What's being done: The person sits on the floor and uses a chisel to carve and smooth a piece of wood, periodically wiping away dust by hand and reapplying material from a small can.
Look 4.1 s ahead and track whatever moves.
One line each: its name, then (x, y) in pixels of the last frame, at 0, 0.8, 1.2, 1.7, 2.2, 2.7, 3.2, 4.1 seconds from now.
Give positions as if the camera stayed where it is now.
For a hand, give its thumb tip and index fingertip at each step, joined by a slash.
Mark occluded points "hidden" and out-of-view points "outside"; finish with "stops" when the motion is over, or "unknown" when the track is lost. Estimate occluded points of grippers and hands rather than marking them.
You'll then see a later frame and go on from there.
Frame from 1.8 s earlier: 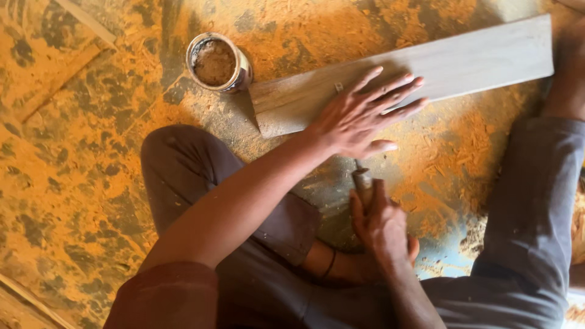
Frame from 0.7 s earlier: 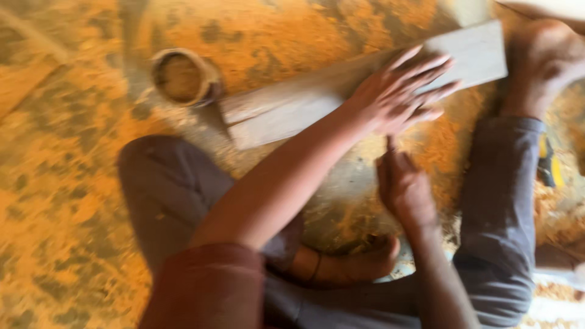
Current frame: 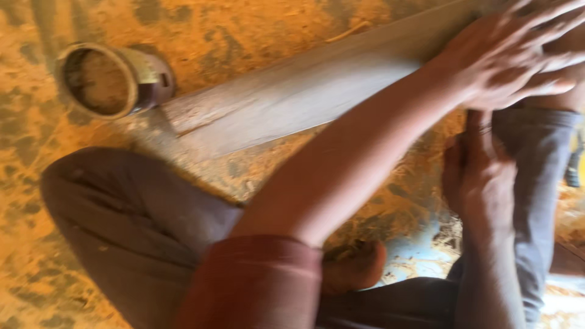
wooden-handled metal chisel: (477, 117) (344, 161) (487, 121) (278, 193) (479, 139) (269, 191) (500, 108) (460, 109)
left hand: (561, 90)/(584, 48) (394, 136)/(411, 85) (561, 122)/(583, 69) (324, 173)/(339, 118) (552, 138)/outside (310, 169)/(321, 114) (576, 108)/outside (534, 89)/(566, 28)
right hand: (451, 140)/(484, 95) (340, 180)/(343, 155) (460, 148)/(483, 113) (311, 222)/(289, 179) (457, 158)/(485, 123) (303, 213)/(281, 179) (474, 134)/(507, 93) (437, 133)/(456, 103)

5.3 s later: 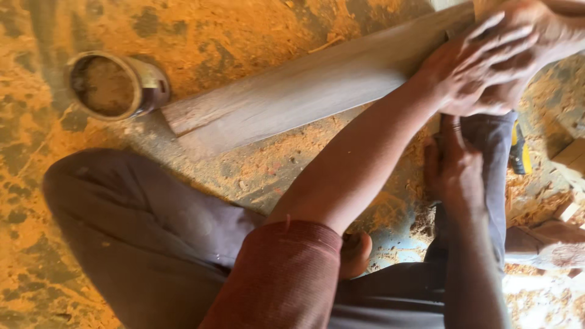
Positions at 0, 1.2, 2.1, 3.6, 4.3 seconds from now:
wooden-handled metal chisel: (449, 119) (415, 137) (455, 116) (259, 177) (416, 127)
left hand: (502, 119)/(524, 68) (462, 141)/(478, 93) (510, 124)/(539, 64) (299, 160)/(313, 107) (463, 125)/(492, 77)
right hand: (430, 139)/(450, 106) (395, 157)/(412, 125) (434, 135)/(454, 103) (270, 194)/(265, 165) (400, 151)/(411, 121)

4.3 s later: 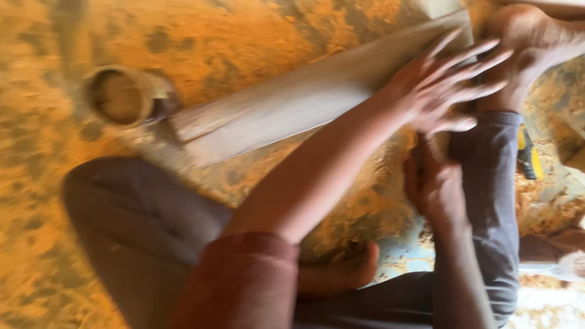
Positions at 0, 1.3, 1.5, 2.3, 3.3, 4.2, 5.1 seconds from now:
wooden-handled metal chisel: (424, 135) (292, 197) (298, 200) (301, 201) (314, 172) (384, 127) (314, 169)
left hand: (474, 132)/(502, 82) (334, 184)/(352, 135) (337, 187)/(354, 135) (342, 189)/(362, 139) (354, 162)/(375, 111) (419, 122)/(451, 84) (310, 174)/(310, 109)
right hand: (408, 160)/(419, 129) (321, 230)/(307, 202) (336, 223)/(311, 191) (319, 231)/(308, 194) (327, 202)/(319, 174) (379, 168)/(387, 138) (323, 207)/(330, 178)

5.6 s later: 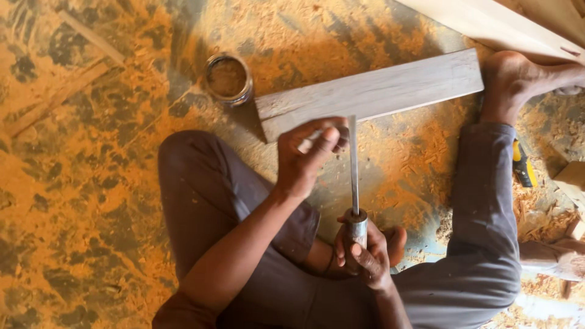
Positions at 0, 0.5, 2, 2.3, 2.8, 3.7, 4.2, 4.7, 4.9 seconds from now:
wooden-handled metal chisel: (356, 199) (353, 225) (359, 245) (359, 245) (366, 246) (367, 248) (366, 245) stops
left hand: (332, 132)/(340, 120) (354, 167)/(357, 146) (346, 176)/(364, 180) (352, 186)/(363, 176) (353, 207)/(365, 207) (354, 216)/(361, 214) (361, 201)/(366, 197) (364, 193)/(370, 180) (365, 192)/(369, 183)
right hand: (356, 246)/(341, 216) (350, 278)/(335, 241) (355, 295)/(340, 257) (345, 290)/(344, 254) (345, 254)/(382, 247) (345, 254)/(380, 246) (344, 271)/(360, 241) (361, 292)/(336, 250) (362, 291)/(334, 251)

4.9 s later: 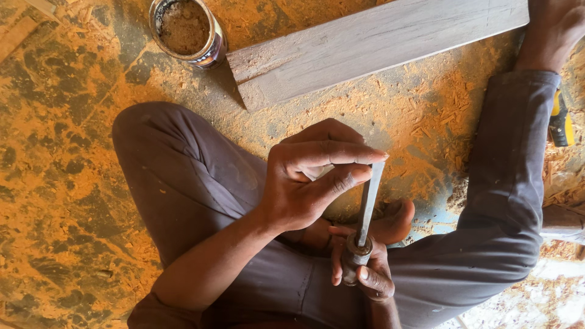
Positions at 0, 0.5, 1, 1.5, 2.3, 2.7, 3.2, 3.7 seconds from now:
wooden-handled metal chisel: (366, 225) (363, 210) (376, 186) (377, 185) (372, 181) stops
left hand: (367, 172)/(373, 162) (335, 116)/(345, 105) (187, 15)/(191, 16) (182, 26)/(184, 20) (188, 21)/(187, 15) (184, 34)/(182, 20) (181, 28)/(190, 6) (184, 29)/(185, 20)
right hand: (363, 272)/(333, 225) (363, 255)/(339, 214) (369, 230)/(351, 194) (369, 230)/(353, 195) (365, 227)/(351, 194) (367, 228)/(351, 193) (364, 224)/(351, 192) (364, 223)/(351, 192)

